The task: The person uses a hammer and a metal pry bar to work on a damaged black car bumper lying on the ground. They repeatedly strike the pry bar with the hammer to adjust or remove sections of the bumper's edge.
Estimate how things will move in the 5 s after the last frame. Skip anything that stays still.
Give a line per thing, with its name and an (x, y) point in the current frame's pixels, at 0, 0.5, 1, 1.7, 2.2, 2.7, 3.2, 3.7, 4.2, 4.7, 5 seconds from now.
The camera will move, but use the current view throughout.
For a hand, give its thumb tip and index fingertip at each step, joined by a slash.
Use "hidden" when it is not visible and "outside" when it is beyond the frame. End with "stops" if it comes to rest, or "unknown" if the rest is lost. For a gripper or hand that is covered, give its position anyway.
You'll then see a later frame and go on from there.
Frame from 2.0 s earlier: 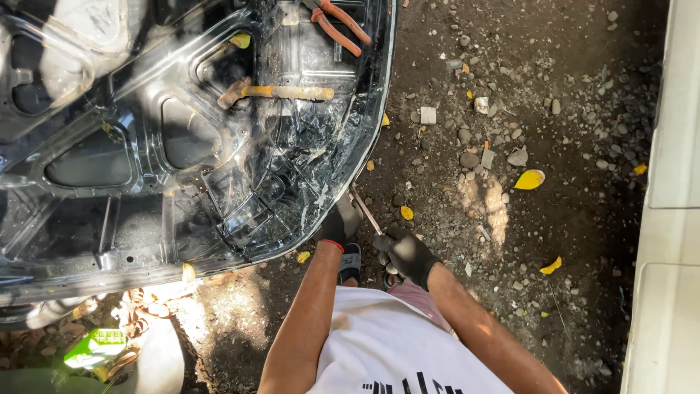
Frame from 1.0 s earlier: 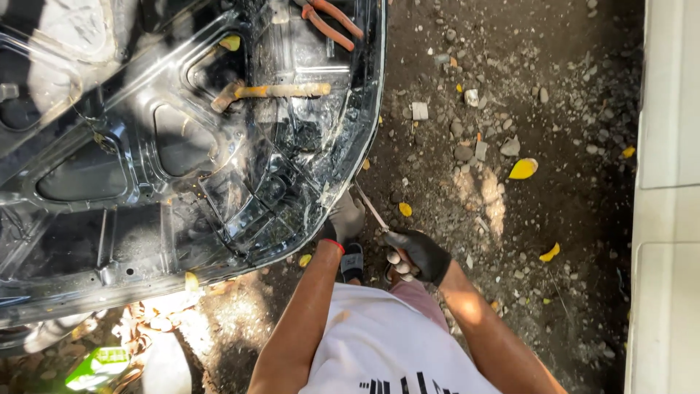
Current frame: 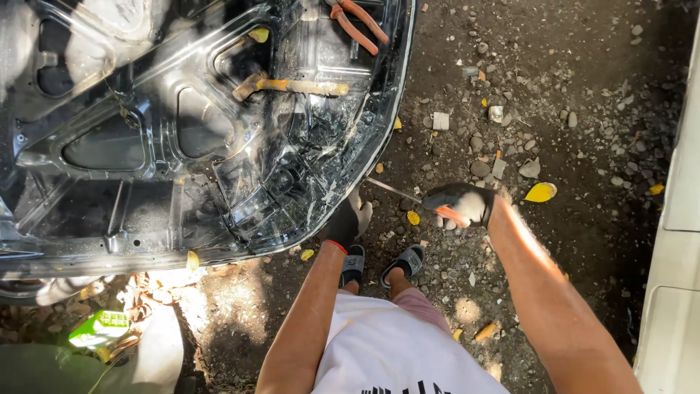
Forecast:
metal pry tool with orange handle: (417, 200) (422, 196) (421, 201) (412, 220) (427, 204) (406, 221) (395, 221) (394, 228) (399, 215) (403, 195) (404, 216)
left hand: (371, 202)/(356, 180) (369, 201)/(351, 185) (371, 197)/(355, 182) (373, 200)/(360, 185) (379, 199)/(363, 181) (375, 200)/(364, 180) (377, 198)/(369, 168) (379, 194)/(377, 167) (380, 190)/(365, 167) (376, 187)/(363, 179) (381, 192)/(364, 170)
right hand: (427, 202)/(429, 213) (434, 199)/(431, 208) (430, 202)/(423, 212) (416, 220)/(410, 231) (432, 206)/(438, 217) (405, 230)/(407, 237) (390, 225)/(394, 239) (387, 231)/(386, 229) (403, 222)/(399, 227) (411, 202)/(416, 214) (405, 220)/(407, 230)

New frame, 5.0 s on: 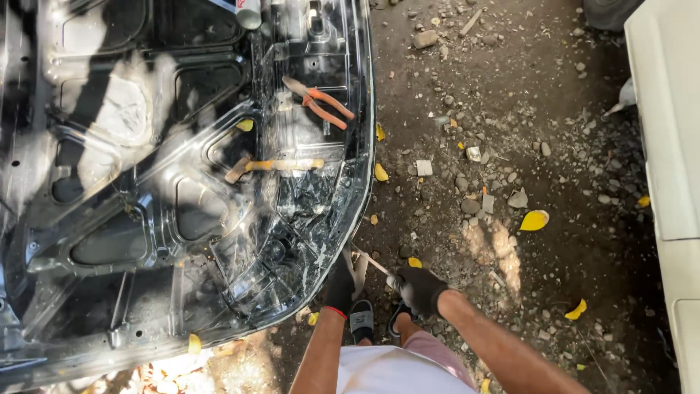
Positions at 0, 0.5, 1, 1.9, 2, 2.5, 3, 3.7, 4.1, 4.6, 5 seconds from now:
metal pry tool with orange handle: (390, 275) (399, 276) (397, 279) (417, 259) (413, 250) (412, 247) (418, 246) (415, 258) (419, 251) (404, 275) (416, 272)
left hand: (365, 253)/(347, 234) (367, 256)/(357, 228) (372, 259)/(358, 230) (384, 245)/(362, 231) (383, 242)/(364, 230) (371, 249)/(353, 237) (377, 246)/(360, 237) (364, 249)/(355, 237) stops
right hand: (391, 278)/(395, 288) (403, 281)/(406, 287) (398, 281)/(403, 284) (414, 262)/(410, 260) (415, 254)/(411, 251) (413, 254)/(417, 262) (415, 251)/(416, 258) (422, 266)/(402, 254) (423, 259)/(407, 249) (407, 284)/(415, 291) (415, 279)/(421, 285)

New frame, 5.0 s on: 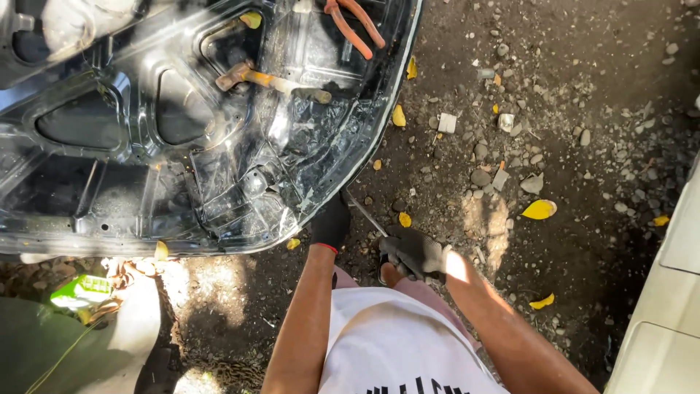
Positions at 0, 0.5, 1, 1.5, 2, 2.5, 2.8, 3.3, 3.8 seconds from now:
metal pry tool with orange handle: (385, 234) (383, 233) (376, 232) (370, 231) (380, 232) (388, 226) (385, 227) (392, 237) (394, 226)
left hand: (342, 195)/(339, 183) (345, 194)/(343, 183) (349, 202)/(345, 183) (352, 204)/(349, 182) (353, 212)/(351, 191) (346, 207)/(346, 191) (360, 203)/(359, 191) (355, 199)/(356, 194) (361, 200)/(355, 186)
right hand: (382, 241)/(386, 248) (383, 245)/(384, 243) (377, 245)/(378, 242) (374, 232)/(367, 234) (372, 230)/(376, 241) (375, 230)/(378, 233) (375, 232)/(373, 228) (393, 232)/(385, 239) (391, 231)/(393, 242)

